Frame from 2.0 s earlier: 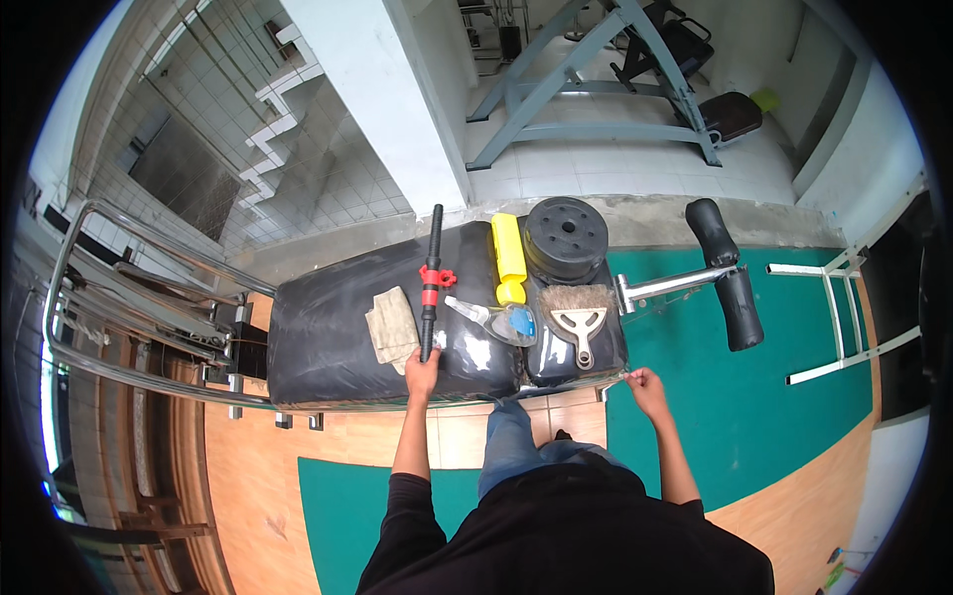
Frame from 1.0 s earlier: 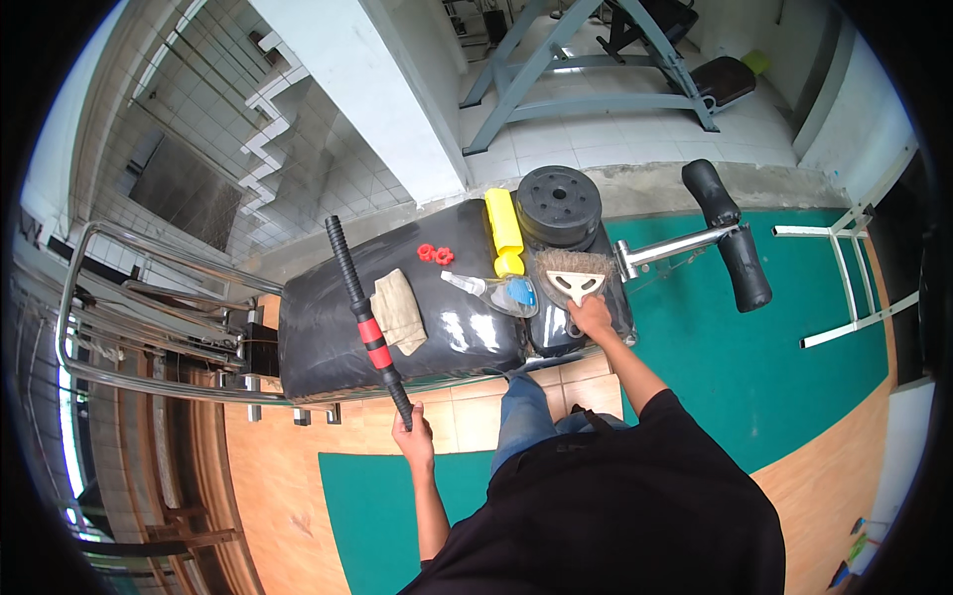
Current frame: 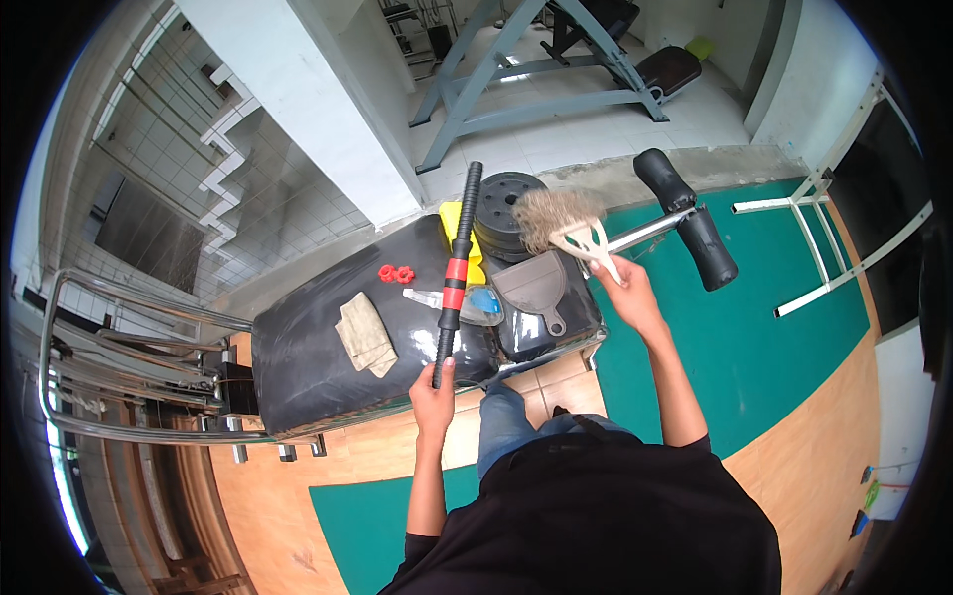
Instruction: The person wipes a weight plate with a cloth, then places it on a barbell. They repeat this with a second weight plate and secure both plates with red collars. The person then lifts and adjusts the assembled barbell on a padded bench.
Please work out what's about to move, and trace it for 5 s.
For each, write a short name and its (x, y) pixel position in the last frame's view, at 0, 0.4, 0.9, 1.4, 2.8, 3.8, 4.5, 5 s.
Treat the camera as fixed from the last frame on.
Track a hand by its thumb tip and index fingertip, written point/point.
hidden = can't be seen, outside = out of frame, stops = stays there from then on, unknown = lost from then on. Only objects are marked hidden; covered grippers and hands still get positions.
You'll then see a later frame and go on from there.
black dumbbell bar with red grip: (454, 283) (470, 289) (472, 283) (464, 249) (400, 332) (451, 283) (460, 279) (442, 286)
white hand brush: (573, 232) (542, 235) (539, 207) (543, 244) (562, 247) (507, 269) (551, 261) (558, 253)
left hand: (449, 360)/(446, 374) (460, 364)/(452, 375) (458, 360)/(451, 373) (469, 329)/(500, 342) (316, 357)/(340, 372) (378, 295)/(396, 311) (404, 279)/(413, 304) (361, 303)/(384, 323)
right hand: (590, 264)/(588, 266) (571, 264)/(565, 282) (561, 251)/(559, 266) (513, 301)/(519, 297) (593, 267)/(594, 264) (539, 282)/(541, 280) (573, 272)/(579, 278) (572, 275)/(576, 281)

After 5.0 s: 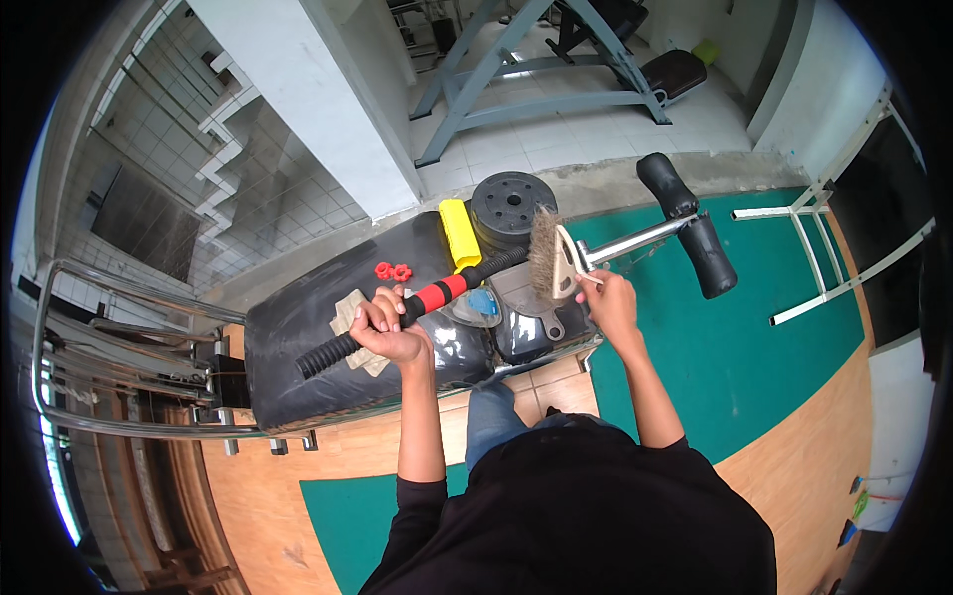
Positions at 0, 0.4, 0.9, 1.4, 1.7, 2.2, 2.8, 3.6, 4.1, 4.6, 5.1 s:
black dumbbell bar with red grip: (441, 292) (435, 314) (402, 403) (406, 394) (409, 389) (421, 417) (392, 423) (363, 454) (316, 419) (294, 378) (286, 363)
white hand brush: (558, 259) (564, 259) (557, 276) (538, 289) stops
clear spray bottle: (471, 308) (471, 308) (471, 308) (471, 308) (471, 308) (471, 308) (471, 308) (471, 308) (435, 305) (325, 354) (319, 350)
left hand: (357, 308)/(381, 328) (347, 341)/(372, 357) (349, 393)/(356, 414) (352, 382)/(358, 402) (351, 376)/(357, 396) (344, 414)/(360, 433) (334, 421)/(317, 421) (366, 463)/(358, 459) (327, 419)/(323, 421) (303, 378)/(299, 383) (294, 367)/(291, 368)
right hand: (572, 282)/(575, 287) (586, 275)/(588, 282) (587, 287)/(587, 298) (547, 319)/(553, 302) (539, 324)/(548, 302) (498, 361)/(501, 341) (422, 446)/(438, 440) (437, 341)/(468, 310) (429, 308)/(428, 290) (312, 351)/(327, 350) (308, 332)/(325, 339)

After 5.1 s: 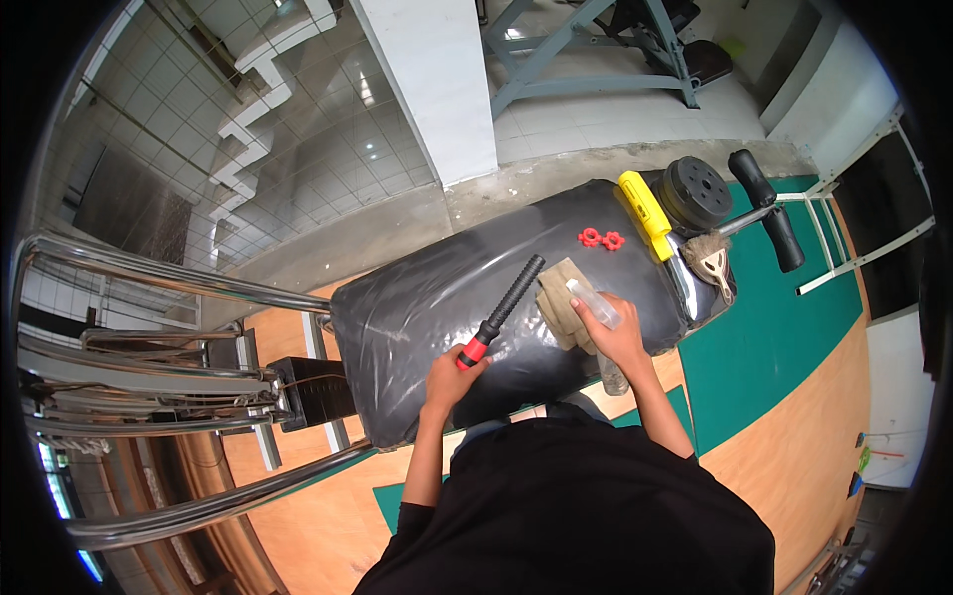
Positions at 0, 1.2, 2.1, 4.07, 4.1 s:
black dumbbell bar with red grip: (469, 356) (493, 234) (492, 335) (555, 310) (565, 303)
clear spray bottle: (603, 330) (602, 365) (666, 283) (679, 276) (679, 276)
beige cloth: (563, 303) (563, 303) (563, 303) (623, 212) (625, 206)
left hand: (490, 359)/(471, 361) (489, 221)/(498, 227) (490, 313)/(496, 325) (543, 294)/(550, 313) (555, 282)/(560, 303)
right hand: (572, 309)/(582, 317) (575, 361)/(589, 362) (642, 295)/(636, 278) (624, 228)/(629, 193) (625, 231)/(627, 197)

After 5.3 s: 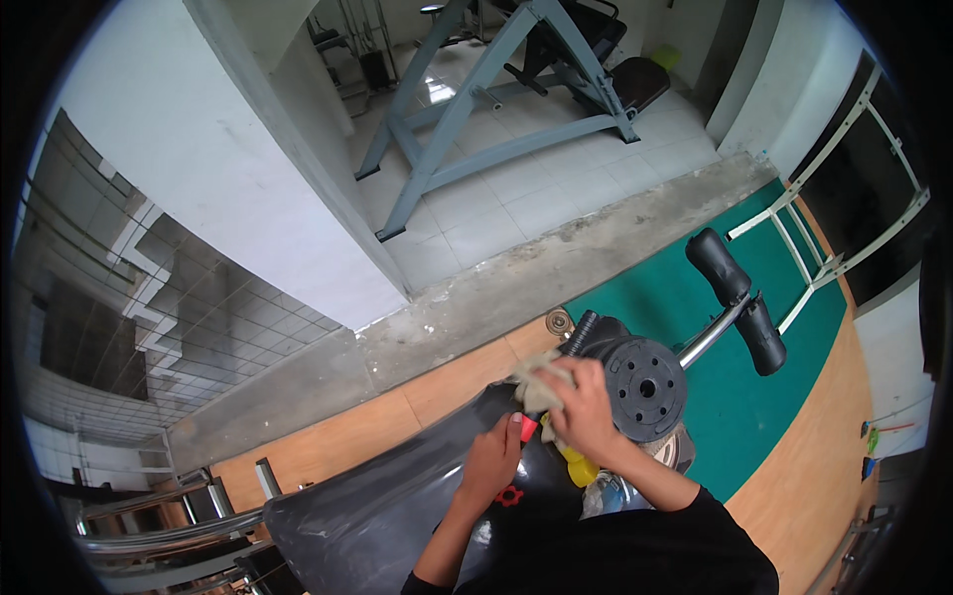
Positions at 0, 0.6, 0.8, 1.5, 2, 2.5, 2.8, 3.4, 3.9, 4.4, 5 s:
black dumbbell bar with red grip: (524, 431) (519, 460) (519, 478) outside outside outside outside (367, 579) outside (411, 580) outside
beige cloth: (541, 385) (579, 365) (533, 434) (540, 539) (575, 536) outside (502, 586) (462, 588) (506, 531) (520, 548) (520, 548)
black weight plate: (645, 388) (645, 388) (645, 388) (645, 388) (645, 388) (645, 388) (645, 388) (645, 388) (645, 388) (642, 387) (622, 396)
left hand: (518, 421)/(517, 432) (513, 445)/(512, 455) (508, 465)/(512, 480) (463, 591)/outside outside outside/(377, 584) outside (351, 562)/(368, 568) (352, 577)/(362, 583) (419, 565)/(419, 572) (408, 583)/(410, 589)
right hand: (561, 396)/(545, 364) (585, 387)/(575, 355) (560, 445)/(544, 417) (552, 526)/(505, 520) (604, 543)/(552, 519) outside (491, 586)/(468, 577) (486, 588)/(450, 590) (505, 553)/(485, 532) (601, 424)/(637, 378) (621, 419)/(646, 368)

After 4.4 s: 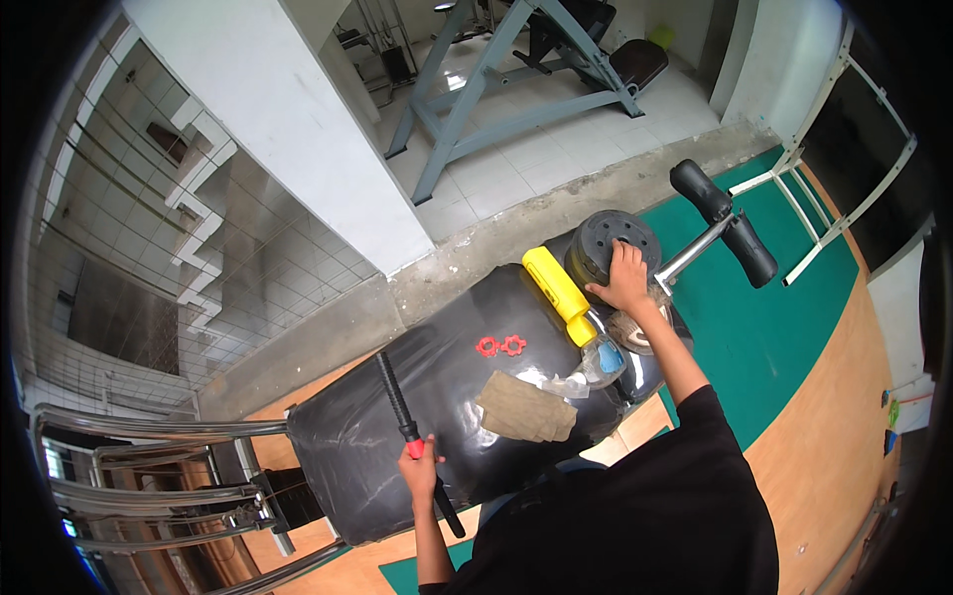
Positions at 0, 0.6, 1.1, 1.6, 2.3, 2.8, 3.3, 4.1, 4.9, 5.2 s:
black dumbbell bar with red grip: (418, 454) (409, 480) (389, 482) (361, 479) (393, 452) (379, 453) (375, 476) (382, 459) (384, 463) (382, 467)
black weight plate: (616, 245) (603, 257) (463, 367) (408, 436) (395, 456) (402, 445) (392, 467) (409, 450) (413, 455) (409, 466)
black weight plate: hidden (584, 272) (584, 272) (584, 272) (584, 272) (584, 272) (610, 249) (525, 307) (401, 471) (371, 482)
left hand: (428, 435)/(427, 447) (416, 460)/(417, 472) (388, 468)/(400, 482) (367, 467)/(370, 477) (390, 437)/(394, 445) (388, 453)/(382, 450) (370, 471)/(350, 468) (380, 453)/(365, 452) (386, 449)/(377, 456) (384, 469)/(373, 458)
right hand: (590, 287)/(613, 242) (605, 277)/(620, 235) (479, 354)/(481, 349) (412, 434)/(425, 414) (400, 473)/(422, 442) (571, 320)/(590, 300) (603, 300)/(604, 245) (564, 292)/(567, 280) (426, 456)/(463, 435) (423, 503)/(434, 453)

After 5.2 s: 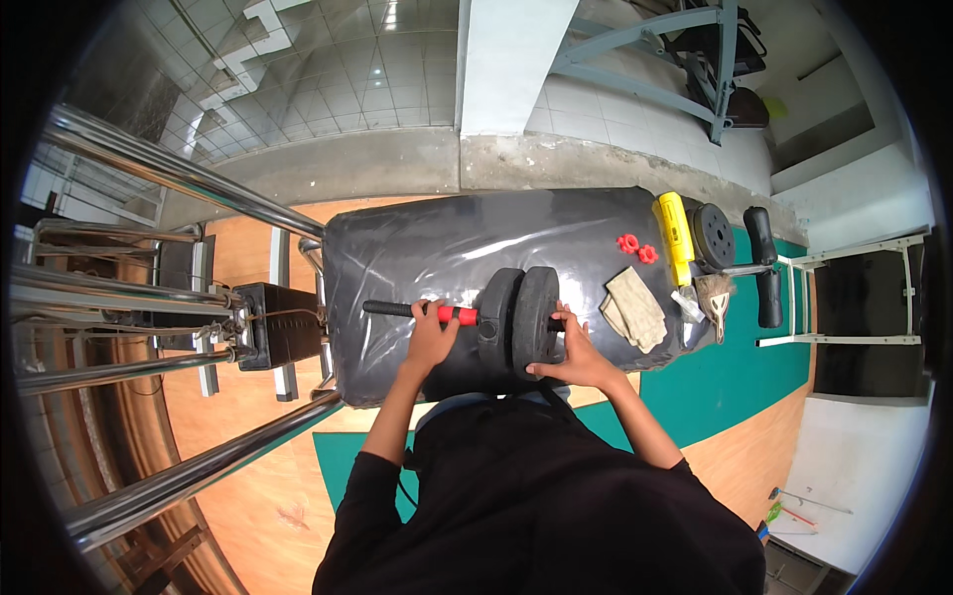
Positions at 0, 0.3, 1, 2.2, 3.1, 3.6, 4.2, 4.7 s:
black dumbbell bar with red grip: (454, 314) (453, 320) (491, 307) (471, 312) (471, 312) (479, 313) (497, 307) (493, 304)
black weight plate: (499, 323) (498, 327) (536, 298) hidden (531, 324) (526, 304) (549, 292) (550, 320)
black weight plate: (536, 323) (531, 332) (563, 302) hidden (574, 300) (552, 301) (575, 275) (570, 309)
black weight plate: (715, 235) (715, 235) (715, 235) (711, 236) (672, 228) (314, 379) (352, 339) (423, 289)
left hand: (455, 317)/(439, 301) (447, 324)/(443, 315) (481, 313)/(476, 305) unknown
right hand: (528, 368)/(553, 317) (553, 349)/(559, 325) (583, 308)/(584, 295) (676, 266)/(699, 231) (690, 219)/(670, 217) (428, 336)/(423, 304) (472, 327)/(464, 309) (481, 286)/(483, 250)

